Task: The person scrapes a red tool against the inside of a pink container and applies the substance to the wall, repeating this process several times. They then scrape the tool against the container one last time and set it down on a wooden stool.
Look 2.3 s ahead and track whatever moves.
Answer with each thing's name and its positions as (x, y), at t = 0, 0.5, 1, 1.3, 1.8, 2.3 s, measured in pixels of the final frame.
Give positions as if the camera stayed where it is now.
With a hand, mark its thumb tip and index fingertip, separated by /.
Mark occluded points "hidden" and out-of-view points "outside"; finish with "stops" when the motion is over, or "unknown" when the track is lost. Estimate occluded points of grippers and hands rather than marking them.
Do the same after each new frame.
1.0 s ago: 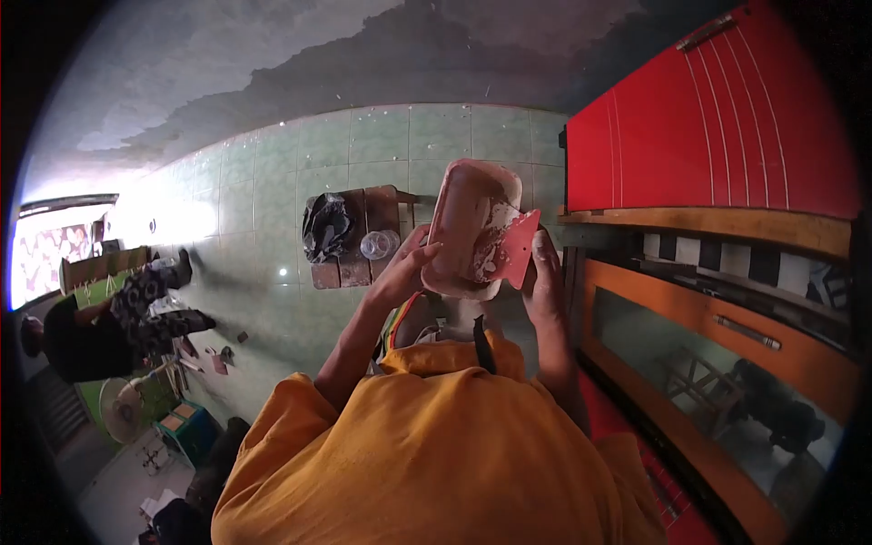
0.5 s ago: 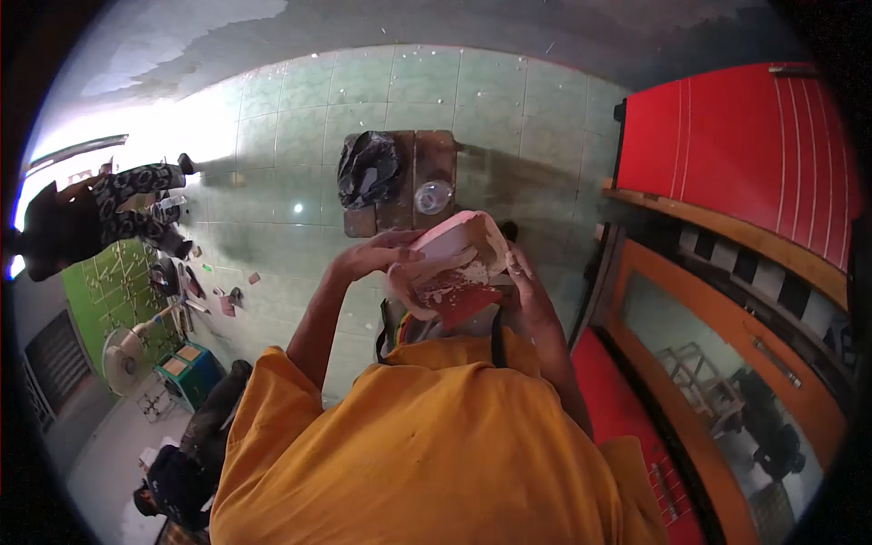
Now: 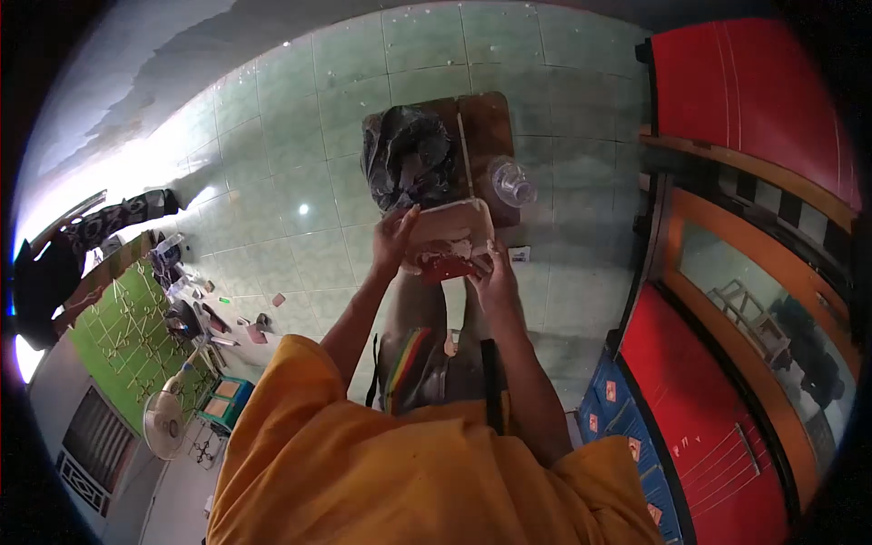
left hand: (415, 213)/(413, 219) (373, 206)/(382, 204) (372, 201)/(384, 206) (367, 197)/(380, 202) stops
right hand: (487, 250)/(490, 234) (536, 209)/(535, 198) (518, 188)/(516, 182) (520, 190)/(514, 192) (506, 190)/(505, 185) (483, 198)/(502, 171)

